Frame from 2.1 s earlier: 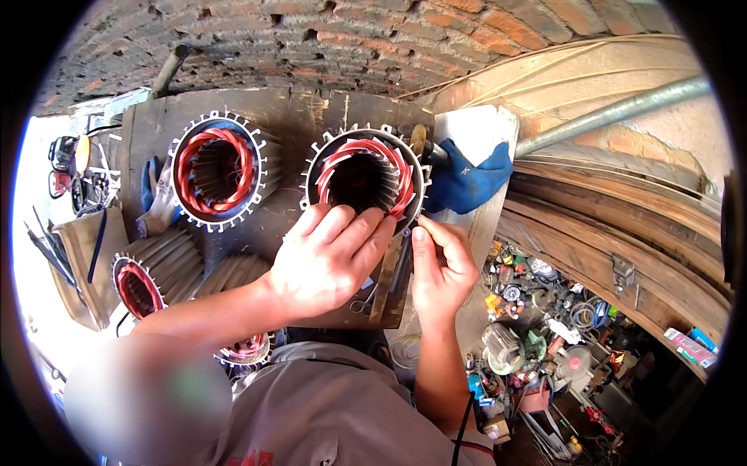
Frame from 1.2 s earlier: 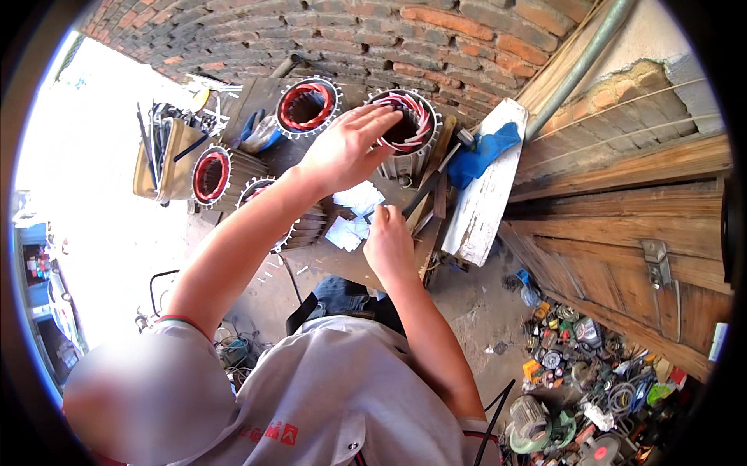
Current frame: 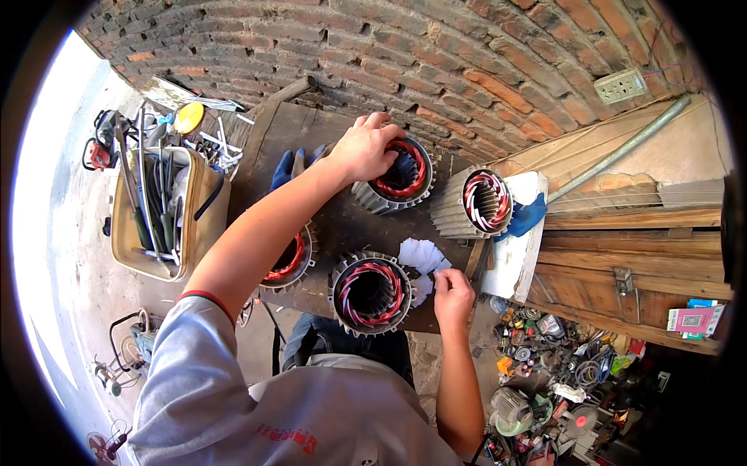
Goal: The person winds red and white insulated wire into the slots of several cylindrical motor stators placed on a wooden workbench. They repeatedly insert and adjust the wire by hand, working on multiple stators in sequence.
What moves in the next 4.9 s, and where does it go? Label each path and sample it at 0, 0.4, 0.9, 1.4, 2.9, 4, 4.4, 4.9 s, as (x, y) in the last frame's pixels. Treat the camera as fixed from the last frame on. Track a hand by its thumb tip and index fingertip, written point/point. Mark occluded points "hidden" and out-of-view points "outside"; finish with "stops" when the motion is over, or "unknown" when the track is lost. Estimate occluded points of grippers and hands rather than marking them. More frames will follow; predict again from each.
finned motor stator with red windings: (394, 175) (400, 180) (403, 181) (405, 186) (406, 180) (403, 177) stops
white insulation paper piece: (441, 269) (439, 158) (422, 151) (444, 209) (419, 148) (417, 145) stops
left hand: (390, 150)/(400, 136) (397, 155)/(409, 145) (398, 155)/(406, 145) (398, 161)/(409, 151) (399, 155)/(414, 141) (396, 146)/(413, 137) stops
right hand: (441, 272)/(446, 273) (438, 160)/(441, 161) (430, 155)/(435, 156) (447, 214)/(452, 214) (421, 151)/(420, 145) (418, 142)/(420, 137) stops

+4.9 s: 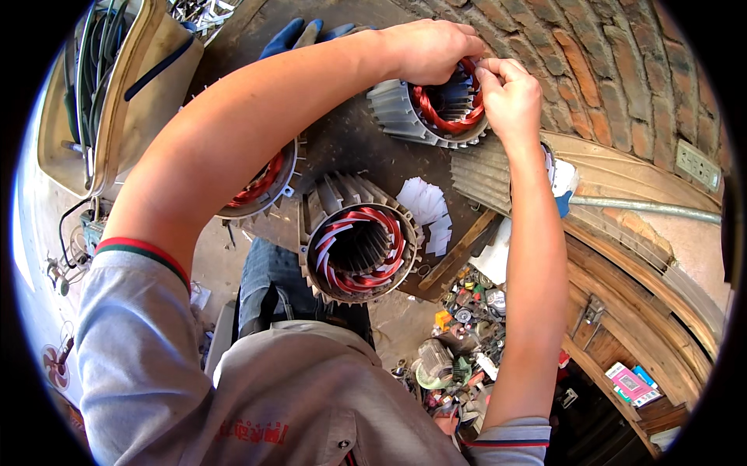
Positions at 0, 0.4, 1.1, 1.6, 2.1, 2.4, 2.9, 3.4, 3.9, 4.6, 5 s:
white insulation paper piece: hidden hidden (425, 193) (442, 207) (485, 92) (470, 89) (474, 86) (472, 70) (466, 56) (458, 42) (456, 49)
left hand: (451, 63)/(472, 56) (445, 66)/(466, 62) (441, 64)/(474, 43) (436, 67)/(448, 44) (437, 64)/(442, 53) (442, 68)/(448, 55) unknown
right hand: (479, 67)/(481, 62) (480, 70)/(480, 65) (415, 196)/(431, 201) (433, 208)/(436, 212) (480, 99)/(486, 104) (466, 93)/(473, 104) (469, 89)/(476, 100) (472, 77)/(478, 85) (471, 61)/(472, 58) (466, 53)/(467, 43) (463, 49)/(463, 40)

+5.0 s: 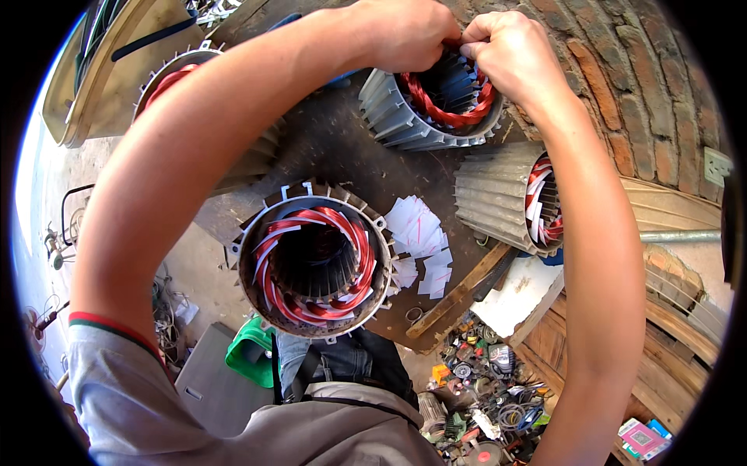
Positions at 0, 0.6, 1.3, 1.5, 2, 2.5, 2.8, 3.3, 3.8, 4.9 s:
finned motor stator with red windings: (438, 91) (433, 92) (407, 102) (407, 99) (415, 104) (416, 105) (419, 110) (420, 113) (419, 112) (419, 99)
white insulation paper piece: hidden hidden (409, 208) (406, 205) (424, 220) (442, 218) (492, 85) (475, 84) (467, 86) (463, 53)
left hand: (432, 49)/(448, 36) (413, 64)/(401, 40) (409, 69)/(434, 45) (409, 68)/(432, 44) (414, 70)/(436, 47) (408, 69)/(440, 55) (412, 75)/(439, 64) (417, 78)/(435, 66) (419, 77)/(437, 69) (421, 59)/(457, 39)
right hand: (467, 44)/(467, 37) (477, 81)/(486, 92) (403, 213)/(427, 209) (392, 210)/(420, 205) (418, 220)/(431, 218) (456, 216)/(462, 206) (499, 99)/(502, 99) (475, 97)/(480, 103) (471, 95)/(473, 97) (469, 62)/(469, 57)

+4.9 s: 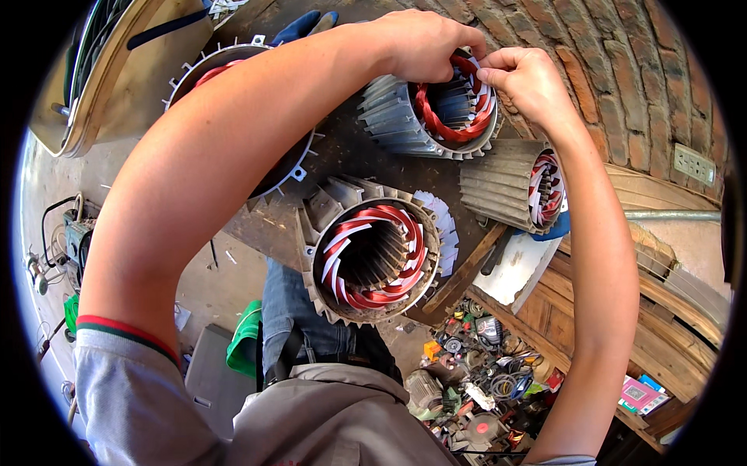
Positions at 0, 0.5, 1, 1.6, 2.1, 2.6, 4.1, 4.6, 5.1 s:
finned motor stator with red windings: (438, 105) (437, 109) (439, 111) (431, 101) (427, 103) (439, 110) (450, 122) (450, 121) (445, 107)
white insulation paper piece: hidden hidden hidden (424, 206) (421, 211) (507, 179) (490, 102) (484, 88) (479, 71)
left hand: (444, 70)/(473, 53) (449, 68)/(467, 64) (444, 70)/(473, 64) (426, 67)/(453, 43) (402, 89)/(389, 50) (422, 89)/(421, 56) (440, 99)/(440, 75) (442, 93)/(455, 58) (446, 68)/(473, 57)
right hand: (482, 73)/(480, 67) (481, 70)/(481, 62) (483, 78)/(481, 70) (410, 209)/(436, 203) (420, 213)/(423, 212) (502, 188)/(505, 177) (487, 109)/(491, 118) (490, 95)/(492, 91) (484, 74)/(482, 67)

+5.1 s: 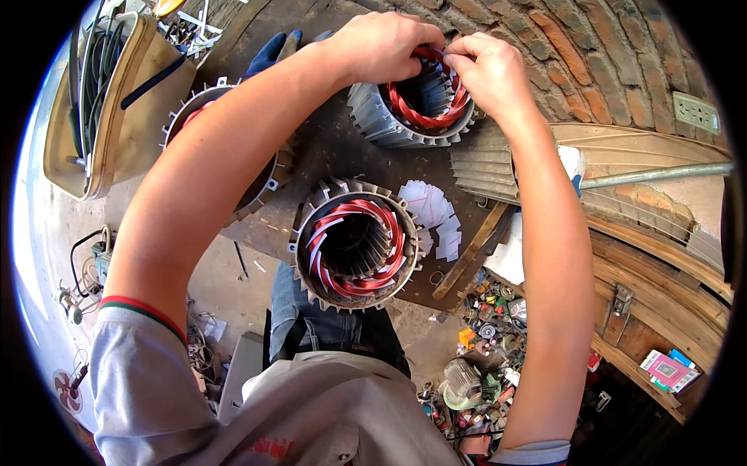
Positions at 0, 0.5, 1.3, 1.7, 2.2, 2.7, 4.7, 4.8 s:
finned motor stator with red windings: (418, 96) (418, 96) (419, 94) (417, 92) (406, 98) (412, 105) (403, 101) (403, 101)
white insulation paper piece: hidden hidden hidden (411, 188) (430, 201) (474, 131) (497, 118) (478, 101)
left hand: (410, 59)/(436, 42) (409, 56)/(433, 41) (410, 59)/(418, 18) (392, 82)/(371, 51) (394, 71)/(410, 36) (419, 73)/(415, 60) (432, 21)/(427, 18) (421, 19)/(411, 18)
right hand: (449, 56)/(447, 49) (449, 54)/(445, 46) (415, 203)/(426, 185) (413, 193)/(421, 190) (435, 209)/(439, 201) (479, 135)/(481, 137) (495, 130)/(505, 135) (477, 113)/(484, 118)

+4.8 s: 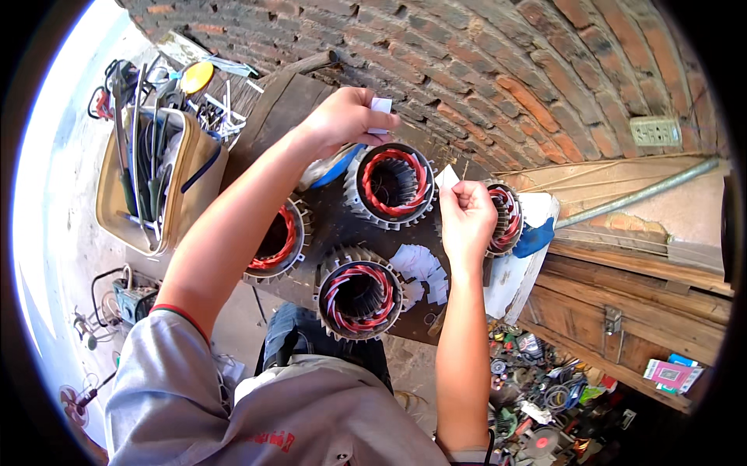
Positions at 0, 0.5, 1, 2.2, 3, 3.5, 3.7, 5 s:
white insulation paper piece: (446, 178) (428, 180) (431, 177) (414, 135) (414, 143) hidden hidden hidden
white insulation paper piece: (381, 113) (396, 119) hidden hidden (394, 93) (411, 131) (415, 146) (415, 149)
left hand: (396, 120)/(390, 118) (394, 130)/(400, 134) (395, 134)/(402, 137) (396, 113)/(393, 115) (389, 110)/(391, 97) (407, 138)/(405, 129) (407, 149)/(412, 138) (391, 112)/(400, 105)
right hand: (445, 189)/(452, 192) (421, 185)/(428, 196) (425, 182)/(433, 192) (416, 139)/(414, 132) (417, 139)/(414, 130) (419, 137)/(423, 132) (419, 147)/(425, 144) (415, 157)/(422, 159)

